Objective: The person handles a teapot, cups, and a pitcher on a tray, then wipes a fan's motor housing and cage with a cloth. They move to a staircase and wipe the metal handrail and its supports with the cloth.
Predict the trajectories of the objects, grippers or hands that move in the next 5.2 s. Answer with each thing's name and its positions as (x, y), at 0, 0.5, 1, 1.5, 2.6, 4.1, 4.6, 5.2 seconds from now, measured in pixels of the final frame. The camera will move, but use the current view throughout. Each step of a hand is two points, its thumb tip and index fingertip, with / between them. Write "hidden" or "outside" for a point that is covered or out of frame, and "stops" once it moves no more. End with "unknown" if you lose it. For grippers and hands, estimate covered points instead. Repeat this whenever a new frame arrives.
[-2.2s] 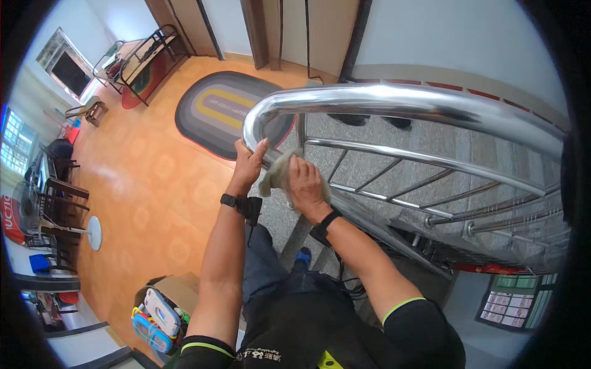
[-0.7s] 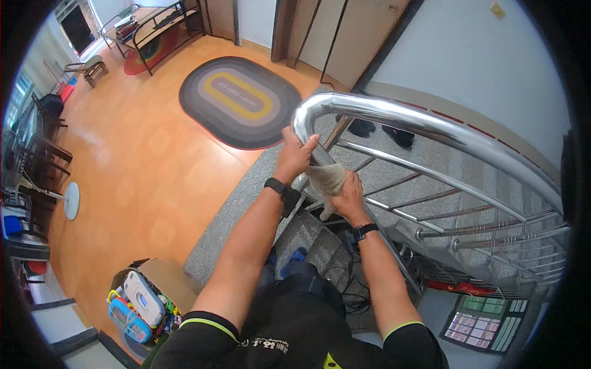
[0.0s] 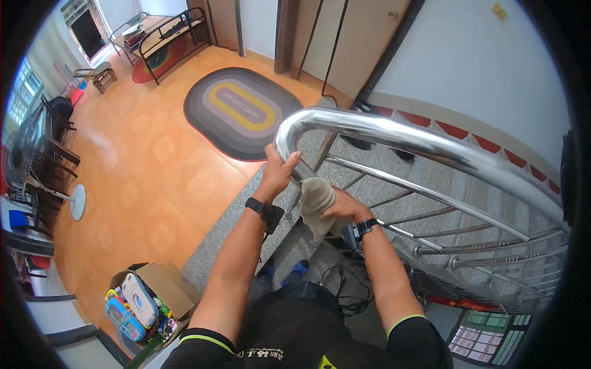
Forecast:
grey-beige cleaning cloth: (317, 201) (308, 180) (304, 184) (321, 195) (288, 154) (303, 180) (310, 183) (334, 208)
left hand: (298, 152)/(281, 143) (297, 151)/(281, 143) (287, 167)/(272, 162) (312, 183)/(307, 183) (301, 147)/(269, 134) (292, 191)/(309, 162) (305, 190)/(314, 169) (333, 214)/(338, 199)
right hand: (322, 215)/(316, 192) (313, 203)/(302, 188) (304, 198)/(323, 181) (330, 213)/(336, 190) (370, 182)/(381, 166) (290, 181)/(306, 161) (299, 187)/(312, 171) (325, 208)/(334, 194)

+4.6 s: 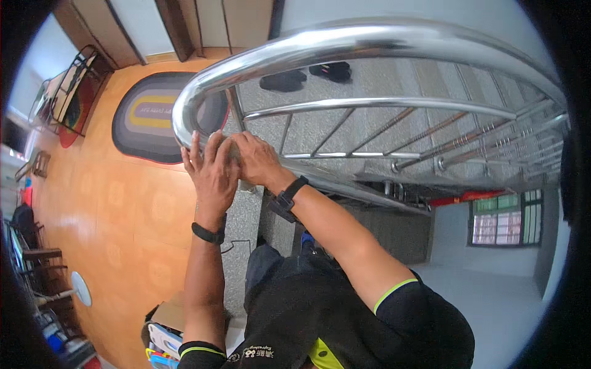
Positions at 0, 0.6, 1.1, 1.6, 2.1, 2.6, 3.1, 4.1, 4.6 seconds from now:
grey-beige cleaning cloth: (235, 154) (277, 166) (285, 164) (310, 171) (294, 170) (230, 153) (239, 153) (320, 173) (277, 162)
left hand: (232, 164)/(228, 139) (278, 173)/(275, 155) (300, 182)/(298, 163) (323, 193)/(322, 174) (305, 185)/(298, 178) (258, 161)/(233, 158) (258, 158)/(231, 158) (313, 175)/(309, 170) (274, 176)/(281, 163)
right hand: (228, 164)/(233, 141) (269, 170)/(270, 151) (291, 174)/(294, 156) (312, 177)/(314, 157) (301, 178)/(303, 153) (235, 161)/(240, 135) (252, 171)/(244, 155) (318, 187)/(306, 166) (277, 177)/(282, 151)

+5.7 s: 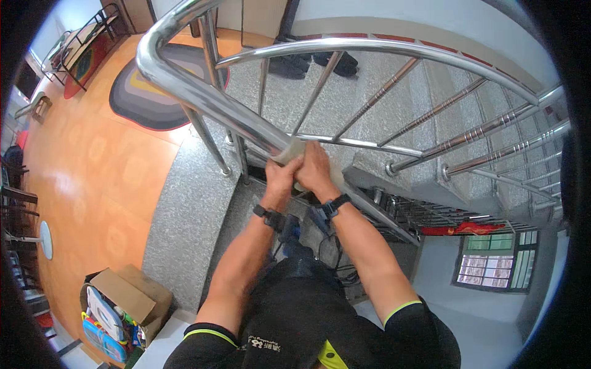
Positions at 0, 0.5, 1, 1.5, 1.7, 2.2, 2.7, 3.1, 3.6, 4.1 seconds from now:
grey-beige cleaning cloth: (294, 153) (251, 128) (251, 133) (317, 173) (322, 178) (333, 185) (355, 197) (359, 198) (330, 178) (354, 196)
left hand: (301, 157)/(295, 146) (261, 129)/(261, 122) (263, 137)/(260, 127) (330, 174)/(319, 165) (338, 180)/(328, 171) (345, 187)/(338, 178) (363, 199)/(356, 191) (370, 202)/(363, 193) (343, 182)/(335, 173) (365, 198)/(362, 191)
right hand: (298, 160)/(305, 147) (259, 134)/(267, 122) (260, 146)/(267, 129) (322, 185)/(326, 168) (326, 188)/(332, 171) (336, 195)/(341, 178) (359, 213)/(351, 197) (358, 210)/(356, 194) (331, 192)/(336, 173) (363, 210)/(361, 191)

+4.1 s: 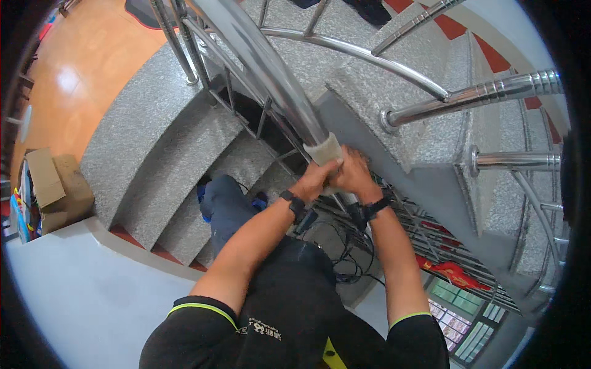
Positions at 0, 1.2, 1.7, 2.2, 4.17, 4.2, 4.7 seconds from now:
grey-beige cleaning cloth: (325, 152) (231, 58) (199, 80) (194, 24) (252, 92) (251, 94) (268, 135)
left hand: (337, 159)/(338, 151) (217, 72)/(228, 65) (184, 80)/(188, 75) (205, 43)/(204, 25) (262, 121)/(269, 100) (264, 124)/(270, 101) (280, 136)/(280, 139)
right hand: (330, 179)/(337, 152) (237, 101)/(237, 65) (222, 104)/(226, 79) (255, 117)/(264, 115) (270, 166)/(275, 159) (272, 166)/(276, 158) (270, 153)/(275, 137)

